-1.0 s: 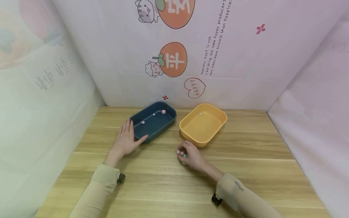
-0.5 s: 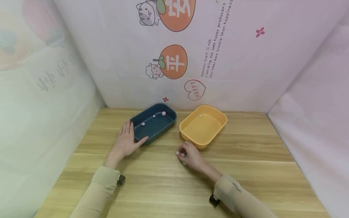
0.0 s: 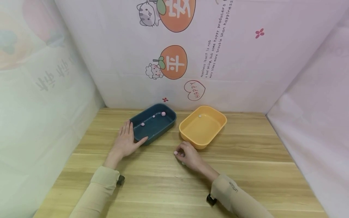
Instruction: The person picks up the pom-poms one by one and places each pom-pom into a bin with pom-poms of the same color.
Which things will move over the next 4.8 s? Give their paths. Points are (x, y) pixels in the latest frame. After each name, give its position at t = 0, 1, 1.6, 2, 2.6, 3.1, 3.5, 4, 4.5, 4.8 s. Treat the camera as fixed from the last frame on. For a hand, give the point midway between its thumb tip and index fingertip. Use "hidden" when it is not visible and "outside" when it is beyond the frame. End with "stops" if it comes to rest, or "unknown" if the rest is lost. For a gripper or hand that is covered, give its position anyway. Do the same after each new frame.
small pink pom-pom: (176, 153) (170, 144) (166, 135) (164, 127) (162, 125) (159, 126) (144, 122) stops
right hand: (178, 153) (174, 145) (169, 136) (168, 128) (166, 125) (162, 126) (168, 127) (177, 134) (183, 140) (185, 143)

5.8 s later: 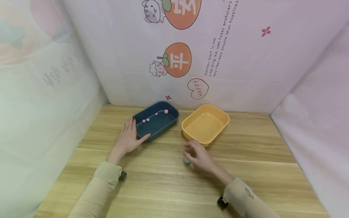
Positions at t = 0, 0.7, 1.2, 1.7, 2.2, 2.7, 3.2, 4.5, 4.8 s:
small pink pom-pom: (185, 154) (185, 154) (185, 153) (181, 151) (175, 140) (166, 132) (162, 127) hidden (150, 116)
right hand: (187, 150) (188, 152) (187, 154) (184, 151) (178, 140) (169, 133) (165, 128) (158, 124) (163, 124)

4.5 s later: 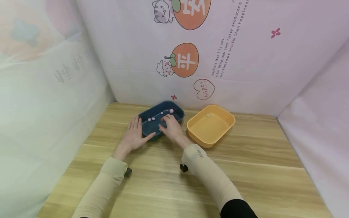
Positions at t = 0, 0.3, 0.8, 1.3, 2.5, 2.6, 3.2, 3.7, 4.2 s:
right hand: (163, 123) (169, 124) (181, 126) (206, 128) (225, 131) stops

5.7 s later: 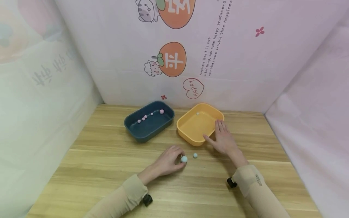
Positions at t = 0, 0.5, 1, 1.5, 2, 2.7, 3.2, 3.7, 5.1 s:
large light blue pom-pom: (184, 159) (184, 157) (185, 150) (187, 142) (191, 134) (193, 128) (196, 126) (196, 126) (203, 136)
left hand: (188, 160) (188, 159) (190, 152) (192, 144) (195, 136) (197, 129) (200, 127) (200, 127) (197, 145)

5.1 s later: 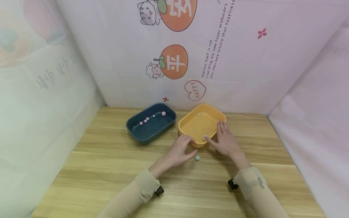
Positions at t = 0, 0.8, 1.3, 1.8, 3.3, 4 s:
small light blue pom-pom: (197, 158) (197, 158) (197, 158) (198, 158) (197, 150) (195, 139)
left hand: (199, 148) (196, 157) (200, 157) (202, 157) (200, 151) (199, 139)

